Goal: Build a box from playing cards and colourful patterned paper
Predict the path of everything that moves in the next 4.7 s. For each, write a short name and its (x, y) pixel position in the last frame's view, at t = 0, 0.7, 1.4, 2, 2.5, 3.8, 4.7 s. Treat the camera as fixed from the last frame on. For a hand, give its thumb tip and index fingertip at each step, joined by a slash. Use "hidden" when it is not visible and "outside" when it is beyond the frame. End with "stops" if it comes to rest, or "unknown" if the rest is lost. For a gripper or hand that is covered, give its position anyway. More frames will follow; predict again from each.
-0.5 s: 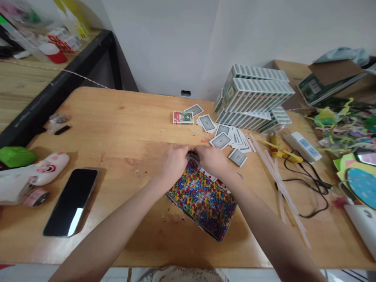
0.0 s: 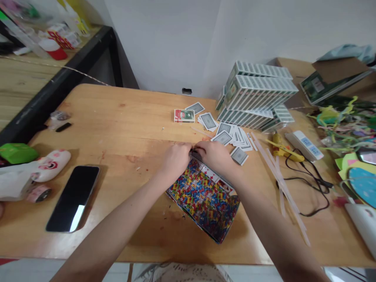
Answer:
right hand: (201, 150)/(198, 151) (215, 152)/(208, 151) (212, 155)/(203, 155) (211, 155)/(202, 156) (204, 152)/(198, 153) (197, 149)/(194, 153) (200, 152)/(193, 155)

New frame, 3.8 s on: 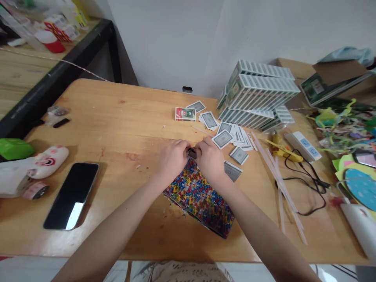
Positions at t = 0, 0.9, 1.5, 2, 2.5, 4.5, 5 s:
playing-card box lined with colourful patterned paper: (200, 193) (202, 195) (202, 196) (202, 196) (202, 196) (184, 202) (187, 197)
left hand: (184, 150)/(191, 149) (187, 151)/(192, 152) (182, 157)/(193, 154) (186, 154)/(193, 151) (187, 157)/(193, 146) (212, 127)/(209, 148) unknown
right hand: (198, 148)/(195, 152) (201, 151)/(194, 154) (199, 152)/(193, 156) (198, 152)/(192, 156) (202, 153)/(198, 152) (223, 137)/(223, 141) (221, 136)/(221, 140)

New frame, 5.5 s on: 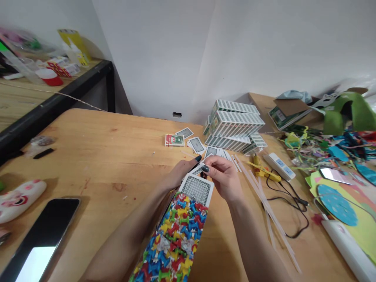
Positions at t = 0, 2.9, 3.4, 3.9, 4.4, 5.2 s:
playing-card box lined with colourful patterned paper: (177, 231) (186, 209) (174, 190) stops
right hand: (204, 168)/(206, 170) (202, 156)/(203, 159) (202, 165)/(202, 169) (190, 191)/(189, 180) (187, 202)/(185, 190) (186, 226)/(186, 221)

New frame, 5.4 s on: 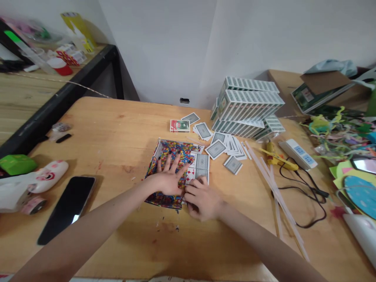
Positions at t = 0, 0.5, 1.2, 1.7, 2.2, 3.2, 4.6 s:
right hand: (189, 206)/(189, 203) (191, 190)/(187, 175) (193, 187)/(195, 175) (210, 165)/(213, 154) (208, 163)/(209, 157) (207, 166)/(212, 159) (209, 165)/(215, 153)

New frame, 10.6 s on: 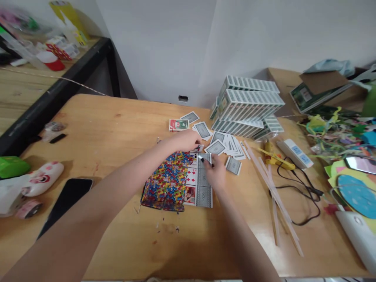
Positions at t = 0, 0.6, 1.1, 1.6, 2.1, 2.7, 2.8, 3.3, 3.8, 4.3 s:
playing-card box lined with colourful patterned paper: (177, 177) (172, 181) (173, 185) (177, 193) (183, 206) (183, 212) (183, 213) (184, 214) (188, 209) (191, 212)
left hand: (197, 145)/(201, 146) (187, 141)/(191, 144) (185, 143)/(192, 146) (187, 154)/(196, 156) (186, 162)/(190, 165) (189, 163)/(190, 168) (190, 163)/(190, 169) (188, 165)/(192, 168) (178, 165)/(184, 164) (178, 165)/(186, 163)
right hand: (205, 160)/(205, 157) (202, 160)/(202, 157) (204, 161)/(200, 157) (205, 162)/(197, 159) (203, 166)/(196, 164) (200, 164)/(198, 162) (199, 164)/(198, 159) (205, 171)/(202, 175) (205, 168)/(201, 169) (206, 170)/(200, 171)

